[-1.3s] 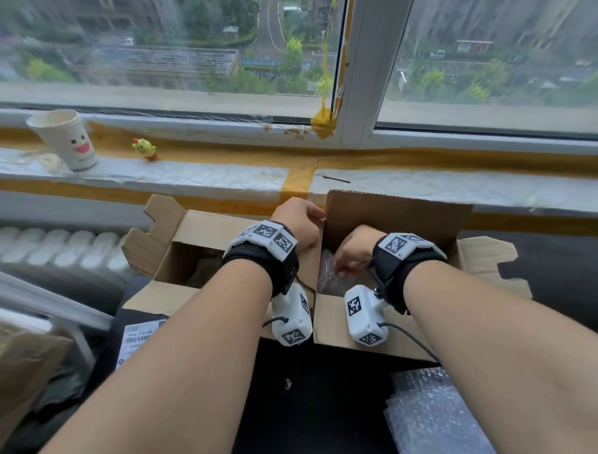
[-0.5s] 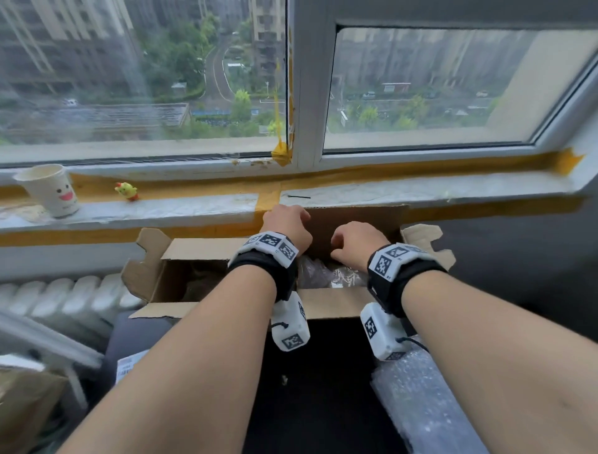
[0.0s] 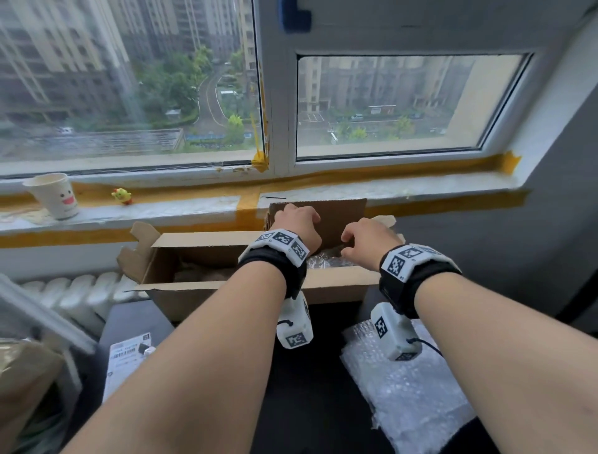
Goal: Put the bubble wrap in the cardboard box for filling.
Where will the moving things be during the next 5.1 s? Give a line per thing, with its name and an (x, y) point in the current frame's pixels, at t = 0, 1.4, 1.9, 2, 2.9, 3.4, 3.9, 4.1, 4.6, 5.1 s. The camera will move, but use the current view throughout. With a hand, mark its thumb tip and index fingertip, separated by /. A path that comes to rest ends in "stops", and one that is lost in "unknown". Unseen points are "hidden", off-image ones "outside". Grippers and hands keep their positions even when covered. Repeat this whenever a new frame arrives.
bubble wrap sheet: (411, 386) (409, 364) (387, 350) (384, 350) (334, 238) (313, 231) (308, 220) (311, 209) (318, 171) (307, 206)
left hand: (307, 235)/(318, 217) (372, 354)/(353, 338) (369, 321)/(376, 326) (376, 313)/(378, 319) (293, 237)/(279, 217) (281, 236)/(279, 211) (281, 222)/(273, 199) (276, 204)/(266, 196) (276, 189)/(272, 181) (284, 200)/(283, 196)
right hand: (342, 248)/(342, 238) (397, 365)/(389, 343) (417, 317)/(398, 284) (422, 307)/(402, 274) (391, 220)/(401, 190) (369, 232)/(352, 205) (346, 192)/(349, 191) (343, 179)/(350, 178) (326, 176)/(328, 175) (303, 205)/(300, 196)

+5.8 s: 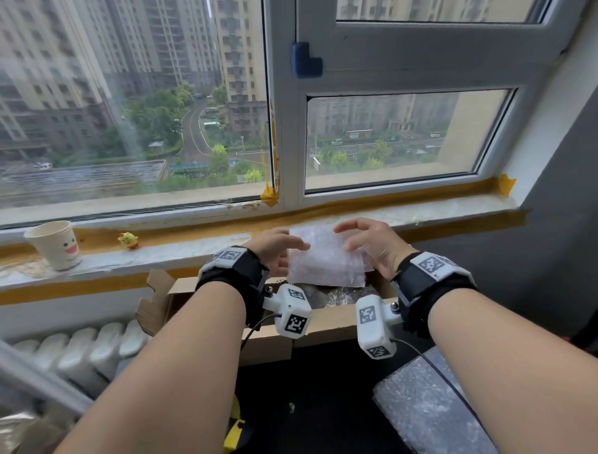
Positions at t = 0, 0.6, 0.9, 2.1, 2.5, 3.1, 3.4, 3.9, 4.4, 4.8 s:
bubble wrap sheet: (326, 255) (339, 222) (359, 235) (364, 296) (357, 298) (363, 289) (368, 287) stops
bubble wrap sheet: (432, 407) (432, 407) (432, 407) (432, 407) (432, 407) (432, 407) (432, 407) (432, 407) (432, 407) (448, 409)
left hand: (307, 248)/(299, 240) (310, 236)/(318, 216) (324, 233)/(334, 231) (340, 290)/(349, 293) (338, 291)/(341, 293) (339, 282)/(339, 283) (341, 272)/(343, 269) (381, 286)/(379, 287) (402, 374)/(400, 379) (391, 408)/(375, 384)
right hand: (347, 250)/(334, 233) (363, 234)/(356, 222) (388, 223)/(374, 228) (361, 284)/(363, 282) (361, 287)/(361, 289) (364, 284)/(354, 281) (370, 278)/(359, 268) (413, 301)/(420, 305) (449, 384)/(456, 390) (431, 414)/(422, 391)

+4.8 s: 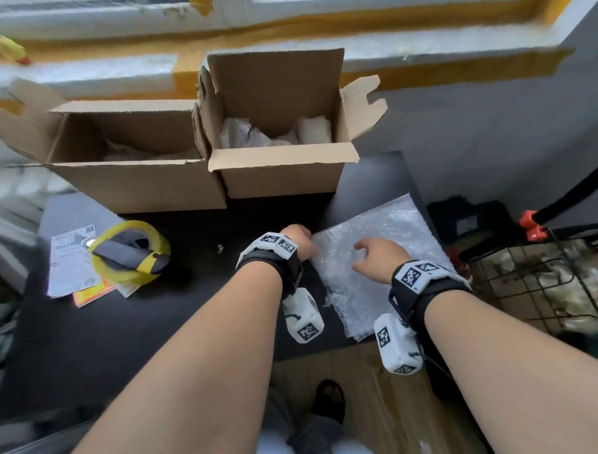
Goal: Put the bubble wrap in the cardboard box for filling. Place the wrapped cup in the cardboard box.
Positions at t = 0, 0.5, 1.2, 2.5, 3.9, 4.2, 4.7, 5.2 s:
bubble wrap sheet: (378, 262) (346, 260) (299, 149) (289, 102) (289, 134) (293, 126) (279, 124) (279, 124)
left hand: (314, 254)/(308, 236) (316, 227)/(320, 227) (254, 107)/(206, 107) (227, 72)/(237, 74) (259, 143)/(259, 127) (264, 132)/(265, 106) (268, 138)/(272, 109) (273, 200)/(281, 207)
right hand: (354, 262)/(354, 245) (372, 221)/(349, 191) (359, 133)/(362, 120) (343, 74)/(326, 73) (312, 144)/(305, 126) (318, 127)/(308, 113) (323, 134)/(311, 117) (329, 208)/(328, 216)

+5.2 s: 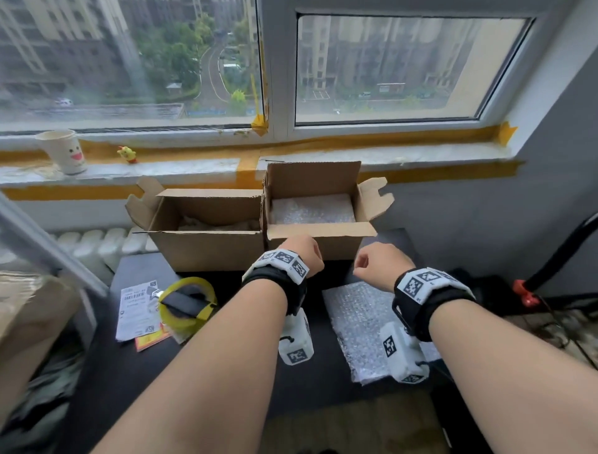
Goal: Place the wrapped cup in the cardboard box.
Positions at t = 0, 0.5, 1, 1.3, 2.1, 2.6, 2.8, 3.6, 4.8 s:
bubble wrap sheet: (374, 330) (374, 330) (351, 330) (339, 326) (271, 208) (217, 197) (218, 197) (206, 166) (222, 238)
left hand: (316, 262)/(320, 268) (324, 304)/(319, 288) (323, 293)/(324, 281) (320, 281)/(324, 278) (239, 227)/(238, 219) (153, 183)/(166, 176) (137, 163)/(148, 169) (143, 165)/(157, 164) (190, 238)/(184, 231)
right hand: (357, 270)/(357, 275) (361, 316)/(356, 298) (361, 303)/(351, 273) (355, 289)/(349, 287) (306, 191)/(311, 179) (249, 170)/(243, 166) (254, 155)/(238, 165) (244, 160)/(233, 156) (240, 234)/(246, 239)

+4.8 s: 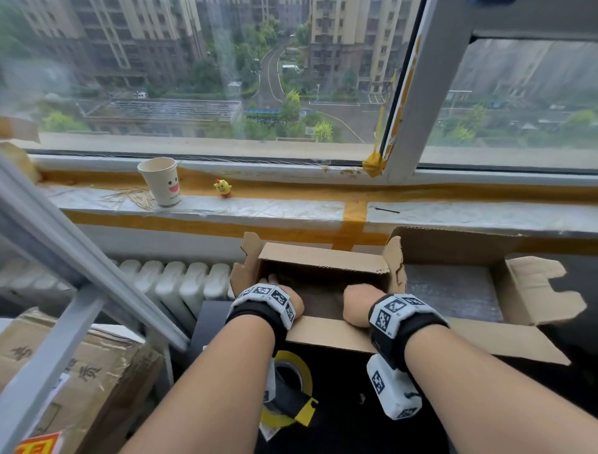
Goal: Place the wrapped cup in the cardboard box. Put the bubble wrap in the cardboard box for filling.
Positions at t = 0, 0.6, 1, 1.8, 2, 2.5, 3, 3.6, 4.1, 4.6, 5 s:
bubble wrap sheet: (320, 301) (321, 307) (332, 306) stops
bubble wrap sheet: (466, 419) (466, 419) (466, 419) (466, 419) (466, 419) (466, 419) (466, 419) (466, 419) (466, 419) (471, 436) (444, 423)
open cardboard box: (320, 300) (320, 300) (316, 285) (312, 290) (311, 301) (310, 289) (320, 302) stops
right hand: (351, 310)/(354, 313) (335, 311)/(339, 316) (351, 260)/(329, 229) (338, 262)/(318, 244) (332, 270)/(323, 266) (336, 260)/(321, 245) (378, 282)/(357, 260) (572, 402)/(551, 401) outside/(518, 439) outside/(498, 422) (540, 445)/(523, 428)

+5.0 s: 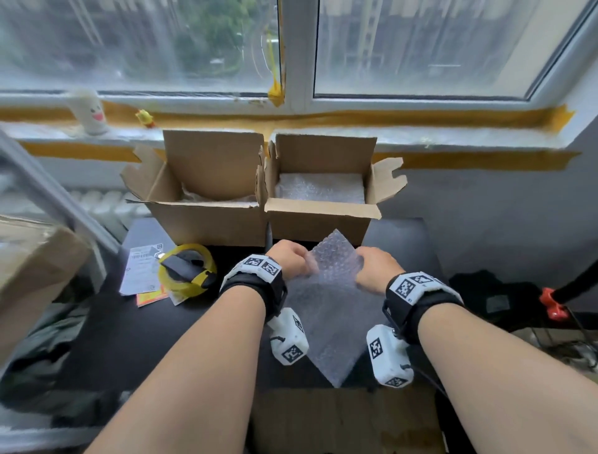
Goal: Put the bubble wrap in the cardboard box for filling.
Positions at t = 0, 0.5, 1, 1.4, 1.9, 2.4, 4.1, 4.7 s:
bubble wrap sheet: (335, 304) (288, 213) (257, 174) (240, 179) (247, 153) (244, 149) (254, 233) (255, 238)
left hand: (302, 271)/(314, 272) (237, 173)/(210, 174) (180, 120)/(170, 117) (162, 132)/(161, 115) (168, 112)/(158, 115) (170, 115)/(174, 92) (198, 203)/(195, 202) (203, 209)/(214, 202)
right hand: (357, 276)/(350, 268) (314, 179)/(310, 179) (276, 132)/(255, 114) (236, 151)/(240, 129) (218, 107)/(228, 110) (238, 123)/(235, 98) (241, 198)/(248, 199) (243, 210)/(248, 215)

